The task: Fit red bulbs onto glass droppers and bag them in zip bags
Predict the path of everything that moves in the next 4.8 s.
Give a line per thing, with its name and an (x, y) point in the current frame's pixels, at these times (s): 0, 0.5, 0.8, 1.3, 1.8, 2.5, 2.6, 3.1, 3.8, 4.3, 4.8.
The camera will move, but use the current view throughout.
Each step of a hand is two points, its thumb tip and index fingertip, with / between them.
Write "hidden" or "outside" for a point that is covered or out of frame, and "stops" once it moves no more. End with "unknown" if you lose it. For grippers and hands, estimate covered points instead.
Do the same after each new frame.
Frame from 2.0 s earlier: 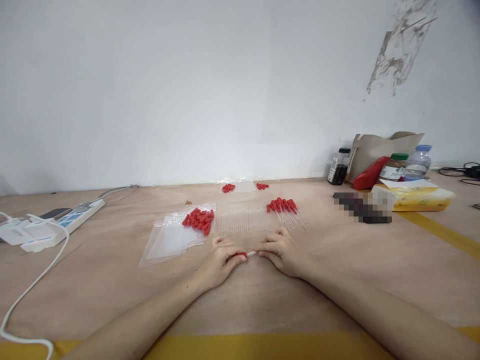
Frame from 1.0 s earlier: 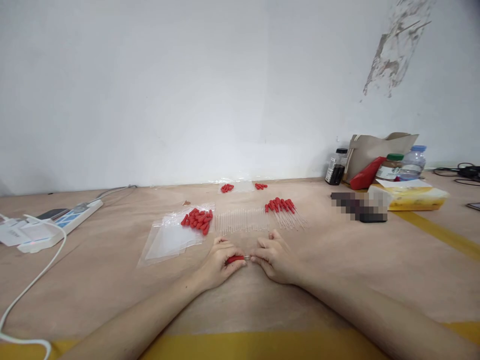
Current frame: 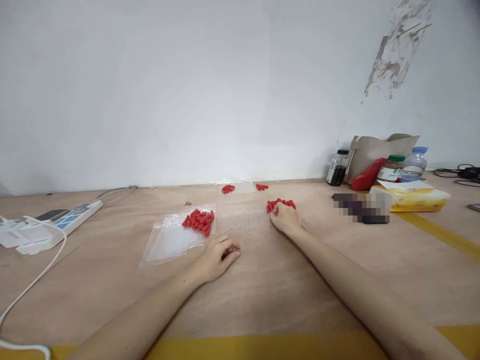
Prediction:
red rubber bulb: hidden hidden hidden hidden (236, 245) (238, 246) (239, 246) (241, 252) (238, 250) (239, 250) (258, 217)
glass dropper tube: hidden hidden hidden hidden (269, 232) (257, 244) (255, 246) (254, 251) (251, 247) (250, 248) (267, 225)
left hand: (238, 252)/(240, 251) (239, 252)/(240, 251) (236, 249)/(237, 248) (205, 220)/(200, 222) (230, 243)/(229, 244) (239, 247)/(241, 248) (239, 248)/(241, 249) (244, 253)/(246, 255) (243, 250)/(243, 251) (245, 251)/(242, 251) (239, 251)/(244, 244)
right hand: (274, 211)/(276, 214) (272, 213)/(272, 216) (269, 216)/(272, 222) (269, 208)/(274, 213) (277, 237)/(270, 237) (267, 248)/(260, 250) (265, 250)/(258, 251) (262, 251)/(257, 255) (261, 247)/(259, 251) (258, 247)/(255, 250) (269, 228)/(268, 226)

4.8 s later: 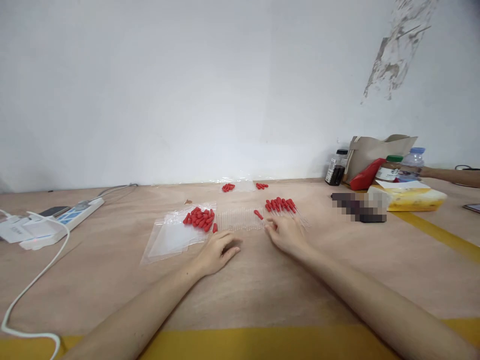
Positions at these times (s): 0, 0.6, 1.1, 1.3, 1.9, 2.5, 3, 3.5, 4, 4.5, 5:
red rubber bulb: (258, 214) (264, 205) stops
red rubber bulb: (215, 228) (215, 228) (216, 225) (216, 224) (229, 243) (239, 238) (242, 247) (238, 251) (239, 243) (268, 203) hidden
glass dropper tube: hidden hidden hidden hidden (260, 227) (253, 240) (253, 244) (251, 249) (249, 245) (273, 211) hidden
left hand: (239, 248)/(243, 241) (239, 247)/(245, 246) (216, 227)/(211, 229) (215, 227)/(212, 230) (235, 245)/(236, 242) (242, 242)/(243, 243) (245, 248)/(247, 252) (246, 253)/(245, 253) (243, 248)/(245, 244) (237, 249)/(244, 245) (238, 249)/(244, 247)
right hand: (268, 225)/(267, 224) (266, 209)/(268, 214) (266, 216)/(268, 220) (265, 217)/(266, 221) (271, 230)/(262, 228) (264, 243)/(259, 243) (266, 241)/(255, 243) (264, 248)/(256, 250) (258, 249)/(259, 253) (271, 206)/(274, 215) (265, 211)/(273, 217)

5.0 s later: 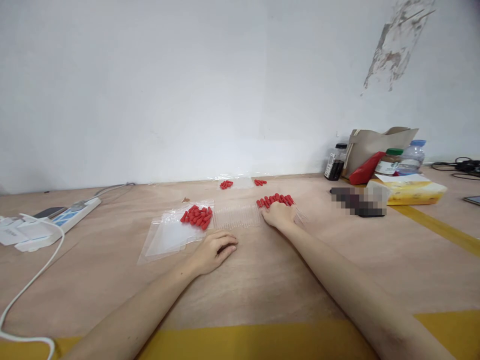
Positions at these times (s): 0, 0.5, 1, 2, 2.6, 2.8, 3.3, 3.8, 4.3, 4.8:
red rubber bulb: hidden hidden (201, 223) (233, 238) (237, 239) (240, 247) (239, 249) (241, 235) (267, 202) hidden
glass dropper tube: hidden hidden hidden (258, 233) (251, 240) (252, 246) (252, 247) (254, 240) (272, 209) hidden
left hand: (235, 247)/(241, 245) (207, 224)/(204, 224) (206, 225)/(203, 226) (236, 241)/(238, 237) (240, 242)/(242, 245) (243, 248)/(245, 251) (246, 252)/(246, 252) (238, 244)/(239, 230) (234, 245)/(236, 247) (235, 245)/(236, 247)
right hand: (264, 208)/(271, 214) (259, 210)/(263, 212) (259, 212)/(260, 210) (268, 234)/(263, 235) (262, 242)/(256, 246) (261, 244)/(258, 249) (261, 245)/(260, 251) (261, 240)/(264, 246) (269, 206)/(271, 213) (262, 205)/(268, 212)

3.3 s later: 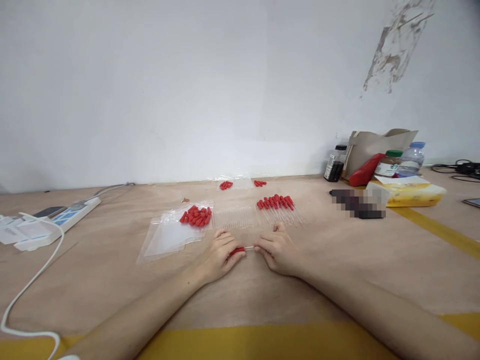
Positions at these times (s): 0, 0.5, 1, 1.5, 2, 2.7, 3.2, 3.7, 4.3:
red rubber bulb: (238, 250) (240, 236) (266, 202) hidden hidden hidden hidden hidden hidden
glass dropper tube: (251, 248) (253, 241) (271, 209) hidden hidden hidden hidden hidden hidden
red rubber bulb: hidden hidden hidden hidden (197, 218) (216, 223) (235, 242) (236, 237) (239, 245)
glass dropper tube: hidden hidden hidden hidden hidden (265, 222) (259, 233) (255, 236) (252, 243)
left hand: (245, 252)/(245, 252) (237, 245)/(238, 230) (233, 245)/(235, 247) (234, 245)/(235, 248) (204, 216)/(199, 217) (214, 225)/(213, 226) (239, 245)/(236, 243) (239, 241)/(242, 238) (243, 246)/(246, 250)
right hand: (260, 246)/(259, 252) (260, 241)/(263, 247) (268, 207)/(271, 214) (261, 206)/(267, 213) (256, 212)/(258, 214) (273, 227)/(267, 223) (270, 234)/(265, 237) (264, 240)/(260, 242) (260, 241)/(257, 246)

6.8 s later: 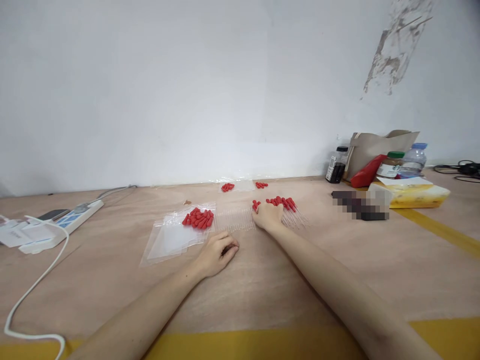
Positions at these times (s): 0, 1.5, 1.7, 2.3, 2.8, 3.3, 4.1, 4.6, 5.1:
red rubber bulb: hidden (237, 246) (237, 248) (242, 239) (241, 242) (238, 243) (238, 250) (236, 246) (266, 200)
glass dropper tube: hidden (272, 228) (270, 232) (259, 237) (255, 240) (250, 241) (251, 248) (249, 246) (272, 210)
left hand: (236, 247)/(238, 250) (231, 244)/(228, 246) (238, 252)/(239, 243) (243, 242)/(249, 239) (243, 244)/(247, 245) (241, 246)/(244, 245) (245, 251)/(248, 251) (241, 250)/(245, 243) (240, 248)/(242, 248)
right hand: (255, 211)/(258, 213) (278, 229)/(272, 229) (277, 233)/(271, 234) (264, 241)/(263, 244) (260, 240)/(252, 242) (256, 241)/(249, 243) (253, 246)/(248, 251) (257, 248)/(261, 252) (274, 210)/(275, 218)

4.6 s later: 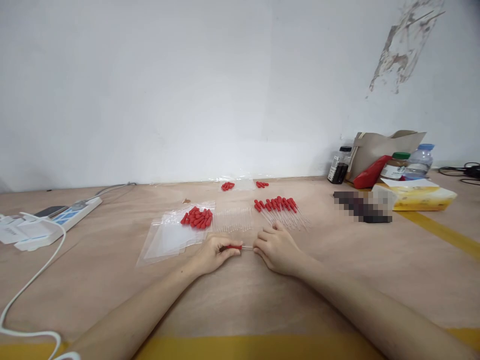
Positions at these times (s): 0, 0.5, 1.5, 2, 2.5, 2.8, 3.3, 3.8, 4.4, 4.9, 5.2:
red rubber bulb: (235, 247) (266, 200) hidden hidden hidden hidden hidden hidden hidden hidden hidden
glass dropper tube: (248, 247) (273, 210) hidden hidden hidden hidden hidden hidden hidden hidden hidden
red rubber bulb: hidden hidden hidden (203, 224) (205, 225) (239, 252) (240, 244) (245, 245) (245, 256) (242, 244) (279, 206)
glass dropper tube: hidden hidden hidden hidden (274, 224) (270, 229) (260, 237) (258, 246) (258, 253) (254, 248) (285, 214)
left hand: (240, 251)/(244, 245) (240, 250)/(242, 249) (236, 251)/(241, 249) (209, 224)/(208, 224) (211, 224)/(212, 223) (234, 256)/(238, 257) (243, 247)/(244, 247) (246, 249)/(252, 248) (251, 258)/(254, 259) (238, 247)/(245, 237) (237, 251)/(243, 248)
right hand: (257, 250)/(261, 253) (275, 211)/(275, 219) (255, 216)/(257, 216) (258, 214)/(262, 218) (280, 229)/(276, 225) (281, 233)/(273, 232) (271, 241)/(263, 241) (267, 249)/(260, 249) (267, 252)/(263, 257) (259, 250)/(261, 253) (280, 212)/(283, 222)

